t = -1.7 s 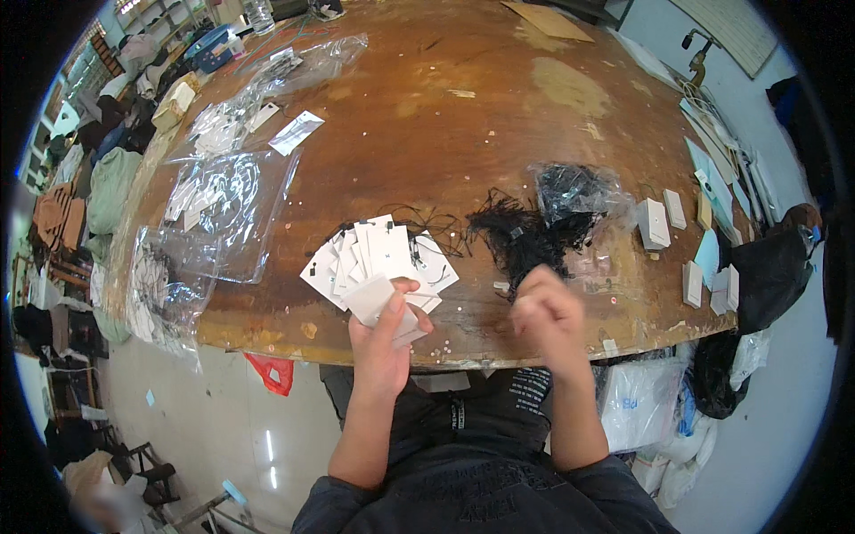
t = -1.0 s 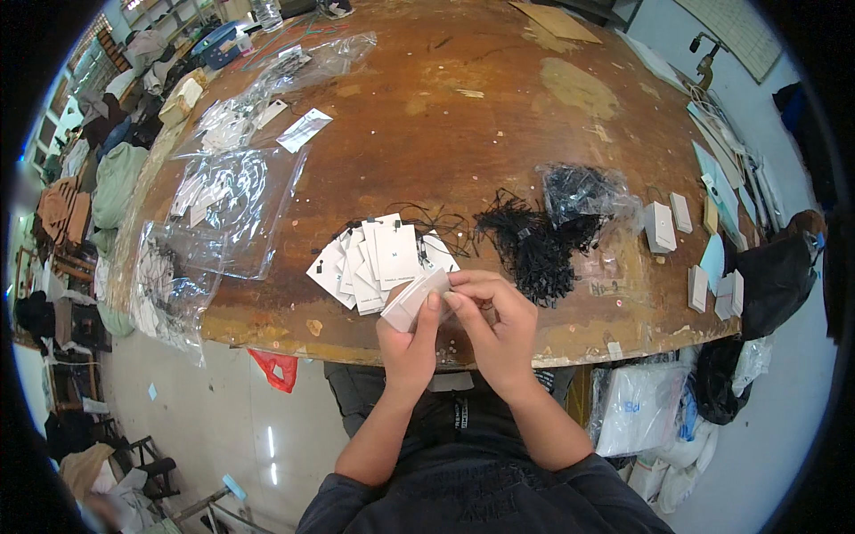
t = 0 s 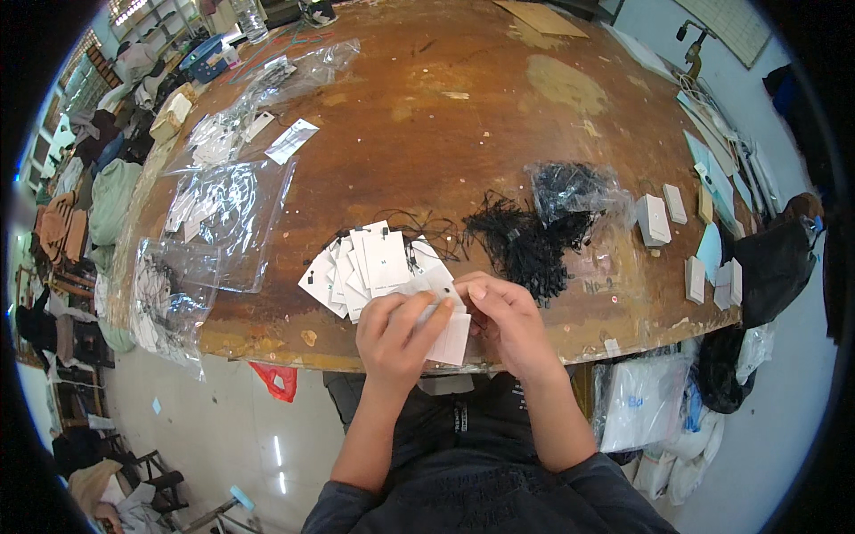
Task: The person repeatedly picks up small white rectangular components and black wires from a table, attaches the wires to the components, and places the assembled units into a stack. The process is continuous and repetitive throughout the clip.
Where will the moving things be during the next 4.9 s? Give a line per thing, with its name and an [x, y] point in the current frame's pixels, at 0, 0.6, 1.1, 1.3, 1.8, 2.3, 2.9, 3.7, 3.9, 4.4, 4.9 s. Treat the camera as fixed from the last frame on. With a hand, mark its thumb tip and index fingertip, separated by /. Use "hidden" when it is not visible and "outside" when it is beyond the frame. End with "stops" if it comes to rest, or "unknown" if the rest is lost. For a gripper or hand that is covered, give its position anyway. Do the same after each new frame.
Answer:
thin stack of white tags: [449, 339] [314, 312] [464, 332] [482, 331] [508, 292] [479, 265] [444, 327] [450, 347] [468, 370] [357, 278] [505, 270]
white paper tag: [433, 287] [381, 275] [381, 275] [381, 275] [381, 275] [381, 275] [381, 275] [381, 275] [381, 275] hidden hidden
white paper tag: hidden hidden hidden hidden hidden hidden hidden [433, 293] [446, 311] [387, 270] [387, 270]
left hand: [437, 326]/[450, 309] [324, 292]/[324, 280] [480, 332]/[491, 321] [502, 339]/[511, 330] [508, 300]/[502, 290] [487, 274]/[480, 262] [463, 325]/[465, 313] [445, 331]/[452, 316] [451, 342]/[461, 335] [387, 265]/[379, 256] [505, 273]/[502, 259]
right hand: [455, 301]/[459, 298] [550, 248]/[554, 255] [493, 300]/[478, 307] [517, 292]/[499, 303] [534, 279]/[537, 296] [585, 293]/[571, 298] [550, 281]/[543, 294] [463, 315]/[467, 312] [472, 306]/[473, 312] [534, 258]/[540, 256] [599, 266]/[593, 259]

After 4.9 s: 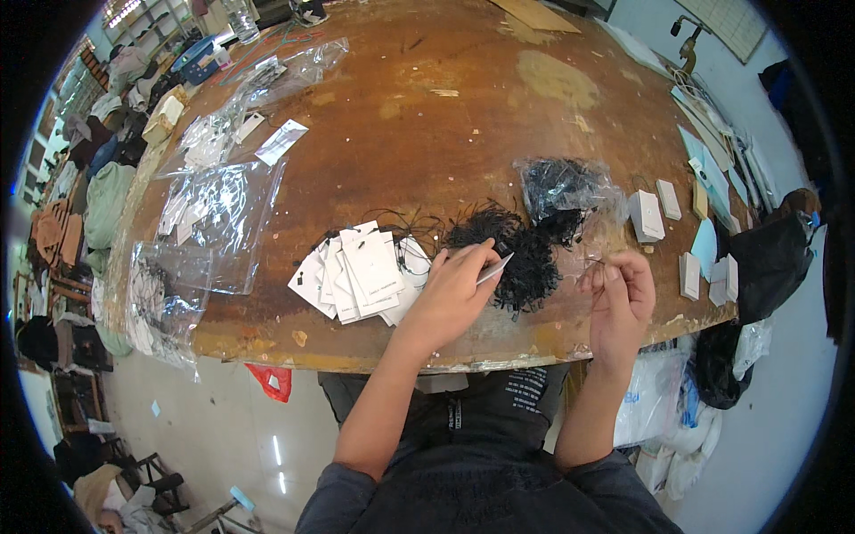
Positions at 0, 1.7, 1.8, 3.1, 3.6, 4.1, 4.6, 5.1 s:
thin stack of white tags: [494, 268] [387, 325] [387, 328] [497, 307] [457, 331] [401, 313] [438, 348] [316, 289]
white paper tag: hidden [417, 303] [417, 305] [369, 272] [369, 272] [369, 272] [369, 272] hidden
white paper tag: hidden hidden hidden hidden hidden [434, 294] [423, 290] [371, 268]
left hand: [494, 271]/[491, 257] [421, 305]/[410, 299] [422, 307]/[410, 300] [500, 314]/[505, 294] [474, 331]/[481, 314] [433, 302]/[426, 291] [434, 321]/[437, 309] [351, 266]/[339, 269]
right hand: [590, 264]/[583, 256] [434, 304]/[440, 300] [434, 304]/[440, 300] [557, 270]/[553, 273] [586, 250]/[581, 252] [455, 303]/[458, 301] [445, 304]/[449, 302] [538, 244]/[545, 249]

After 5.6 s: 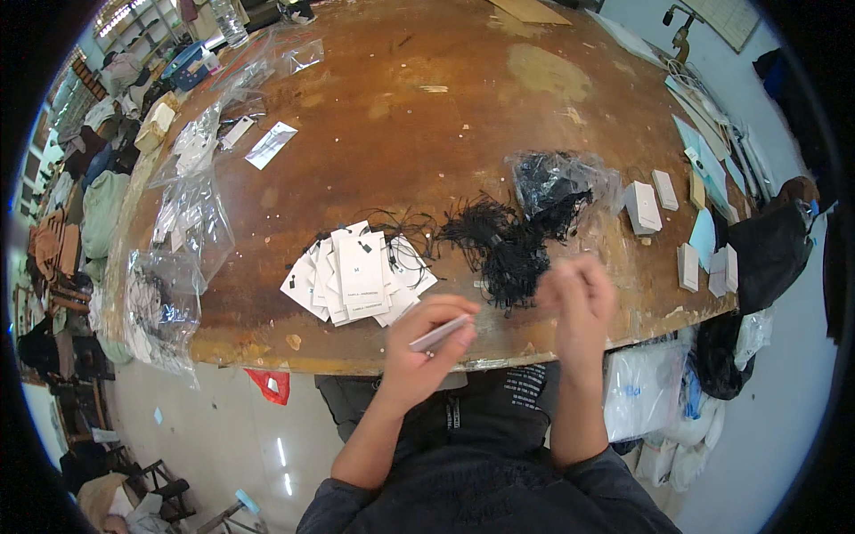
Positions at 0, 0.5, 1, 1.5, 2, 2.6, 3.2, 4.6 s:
thin stack of white tags: [440, 332] [460, 353] [425, 304] [417, 302] [410, 311] [427, 347] [312, 291] [436, 340]
white paper tag: hidden hidden hidden hidden [427, 306] [409, 291] [356, 271] [353, 277]
left hand: [464, 328]/[465, 317] [487, 355]/[489, 345] [427, 311]/[416, 295] [418, 307]/[402, 306] [429, 313]/[408, 296] [428, 327]/[433, 315] [330, 275]/[314, 266] [458, 334]/[467, 325]
right hand: [557, 268]/[550, 278] [526, 282]/[515, 288] [446, 308]/[450, 304] [442, 310]/[445, 305] [431, 320]/[435, 316] [446, 301]/[450, 308] [526, 236]/[525, 242] [512, 287]/[506, 284]

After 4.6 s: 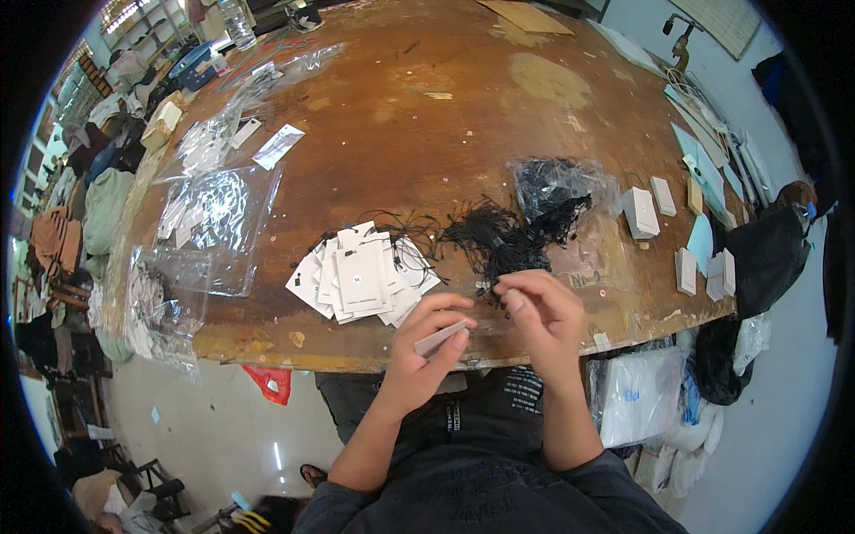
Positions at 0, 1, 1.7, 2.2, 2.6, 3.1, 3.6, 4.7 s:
thin stack of white tags: [440, 338] [437, 330] [431, 335] [425, 329] [410, 306] [416, 320] [440, 284] [337, 259]
left hand: [461, 332]/[469, 323] [461, 331]/[473, 323] [454, 331]/[462, 321] [429, 319]/[426, 302] [413, 305]/[405, 294] [420, 316]/[414, 301] [411, 317]/[407, 313] [513, 325]/[518, 305]
right hand: [514, 286]/[508, 284] [475, 302]/[458, 292] [464, 305]/[450, 290] [556, 254]/[555, 228] [431, 297]/[436, 294] [430, 300]/[432, 300] [472, 249]/[471, 269] [631, 242]/[649, 234]

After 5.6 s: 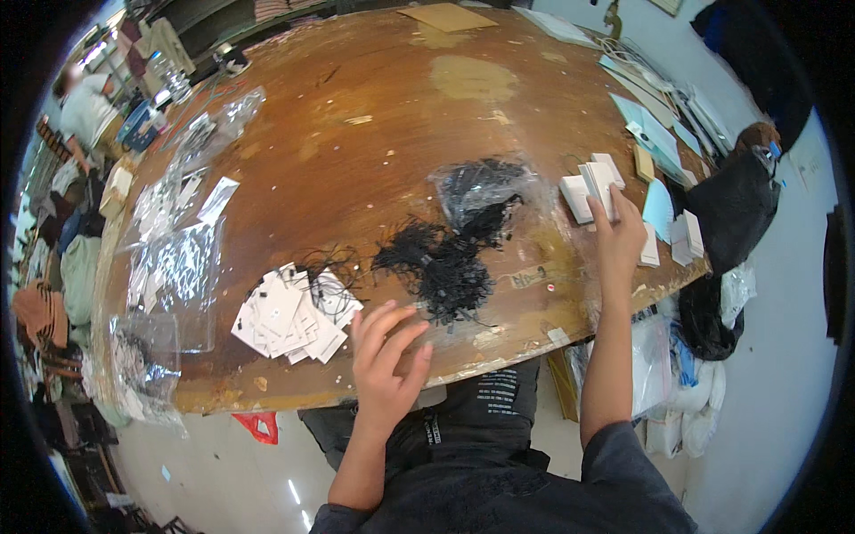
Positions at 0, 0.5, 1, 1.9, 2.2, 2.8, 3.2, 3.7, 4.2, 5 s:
thick stack of white tags: [598, 188] [385, 383] [362, 354] [396, 381] [391, 380] [364, 359] [337, 337] [330, 345] [322, 350] [255, 333]
white paper tag: hidden hidden hidden hidden hidden hidden hidden hidden [350, 327] [299, 315]
left hand: [432, 351]/[422, 322] [391, 363]/[395, 334] [358, 354]/[370, 316] [395, 394]/[425, 339] [403, 394]/[418, 331] [368, 367]/[381, 332] [360, 341]/[360, 323] [351, 343]/[322, 314] [347, 344]/[336, 326] [283, 327]/[268, 320]
right hand: [590, 204]/[609, 189] [399, 406]/[345, 356] [485, 256]/[489, 256] [427, 329]/[440, 332] [481, 294]/[492, 306] [473, 279]/[478, 300] [372, 332]/[376, 322] [376, 320]/[377, 314] [361, 323]/[363, 320] [450, 263]/[464, 262]

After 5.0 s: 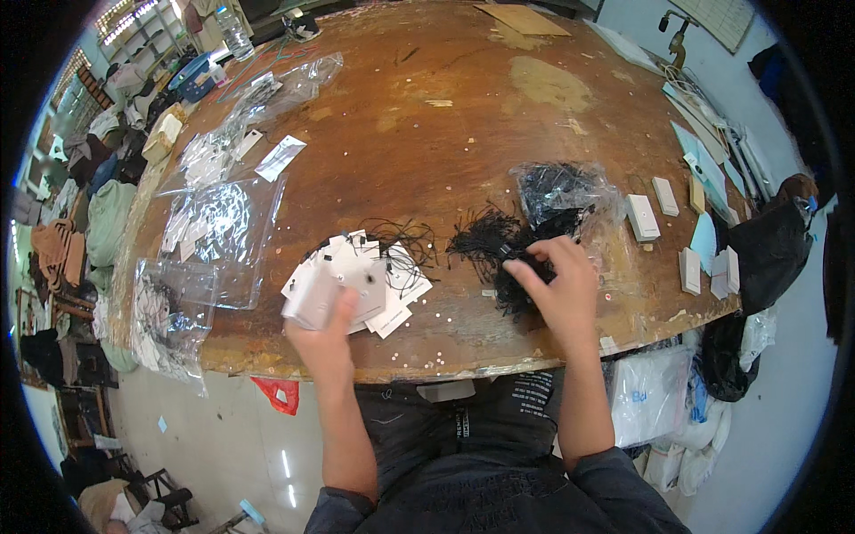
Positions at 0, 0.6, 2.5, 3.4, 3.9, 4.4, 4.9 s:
thick stack of white tags: [311, 296] [381, 334] [377, 345] [388, 327] [382, 335] [420, 353] [269, 303]
white paper tag: hidden hidden hidden hidden [416, 301] [403, 305] [352, 291]
left hand: [344, 295]/[327, 285] [410, 327]/[403, 312] [396, 345]/[399, 317] [399, 325]/[383, 300] [407, 327]/[397, 309] [412, 338]/[413, 323] [289, 294]/[273, 288]
right hand: [525, 256]/[537, 258] [563, 242]/[560, 249] [517, 295]/[513, 310] [449, 297]/[445, 289] [421, 310]/[427, 307] [422, 313]/[428, 318] [531, 245]/[533, 243]

